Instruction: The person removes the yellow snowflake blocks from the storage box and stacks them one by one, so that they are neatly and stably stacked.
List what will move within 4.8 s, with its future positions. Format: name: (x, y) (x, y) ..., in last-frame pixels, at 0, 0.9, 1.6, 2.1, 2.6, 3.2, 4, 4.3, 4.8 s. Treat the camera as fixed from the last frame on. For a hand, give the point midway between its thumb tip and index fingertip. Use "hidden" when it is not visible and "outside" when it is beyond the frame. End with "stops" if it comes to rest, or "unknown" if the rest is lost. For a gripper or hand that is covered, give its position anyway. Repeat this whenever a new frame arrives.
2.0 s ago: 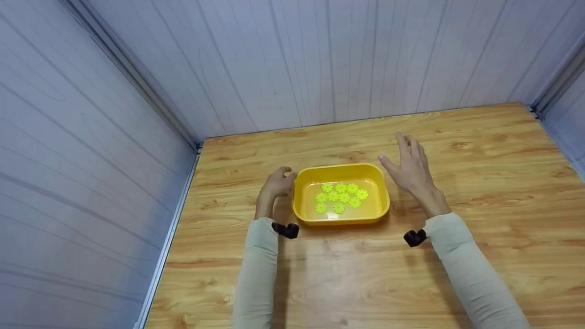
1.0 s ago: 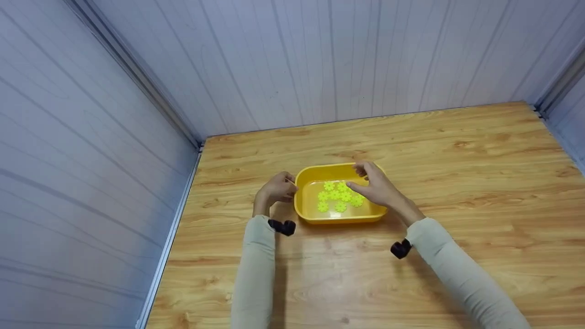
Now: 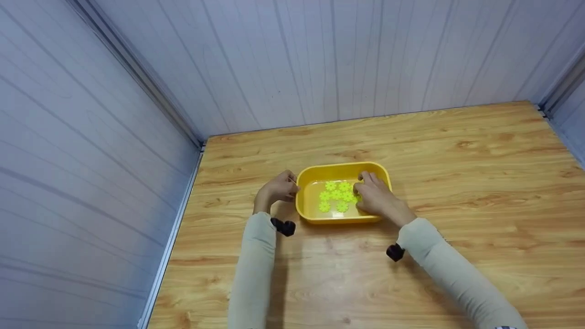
yellow snowflake block: (355, 200) (356, 203) (353, 182) (368, 165) (382, 161) (402, 165) (413, 177) stops
right hand: (354, 197) (352, 197) (353, 175) (371, 159) (385, 155) (406, 161) (416, 173) (416, 175) (415, 167)

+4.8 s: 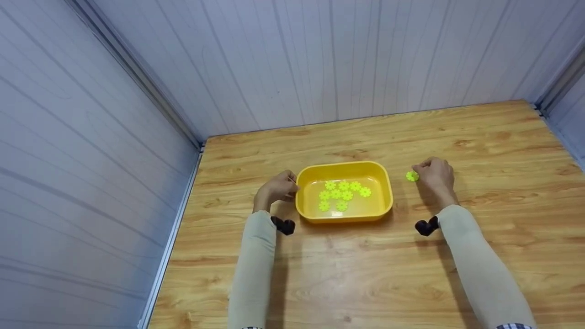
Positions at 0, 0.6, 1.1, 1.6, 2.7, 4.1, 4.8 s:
yellow snowflake block: (365, 192) (365, 192) (365, 192) (365, 192) hidden (353, 183) (355, 168)
right hand: (413, 166) (392, 154) (372, 157) (355, 166) (361, 186) (349, 182) (358, 161)

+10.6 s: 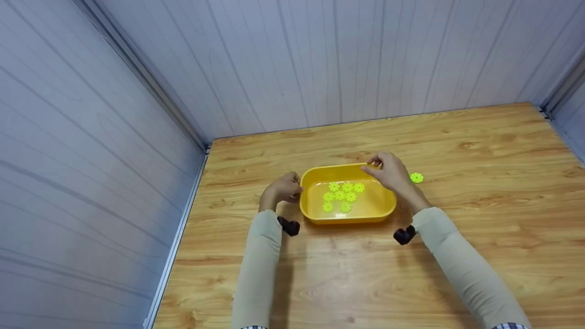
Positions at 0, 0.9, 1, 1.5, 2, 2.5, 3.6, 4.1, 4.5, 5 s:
yellow snowflake block: (359, 187) (359, 187) (359, 187) (357, 189) (354, 190) (356, 190) (349, 179) (363, 170) (370, 167) (382, 166)
right hand: (362, 164) (353, 183) (354, 184) (359, 187) (356, 184) (355, 188) (351, 174) (365, 165) (374, 163) (386, 162)

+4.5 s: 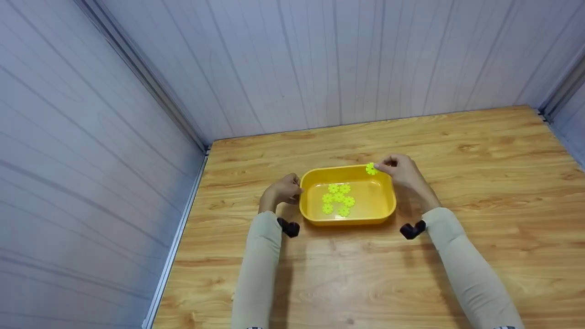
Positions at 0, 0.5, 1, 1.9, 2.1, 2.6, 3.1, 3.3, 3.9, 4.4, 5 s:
yellow snowflake block: (371, 169) (383, 168) (397, 170) (416, 177) stops
right hand: (374, 164) (387, 164) (401, 166) (420, 174) (420, 175) (421, 175) (420, 175) (420, 175) (419, 175) (422, 164) (404, 155)

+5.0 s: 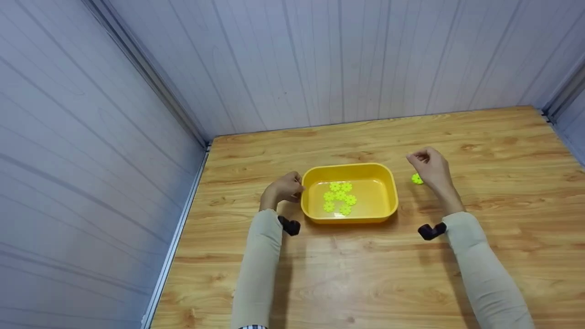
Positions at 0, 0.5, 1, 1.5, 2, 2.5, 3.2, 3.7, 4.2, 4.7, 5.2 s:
yellow snowflake block: (351, 199) (351, 199) (351, 199) (351, 199) (351, 199) (351, 199) (351, 199) (351, 203) (347, 196) (349, 187) (355, 178)
right hand: (407, 154) (389, 156) (369, 163) (357, 174) (351, 181) (348, 189) (346, 198) (349, 197) (346, 190) (349, 180) (357, 173)

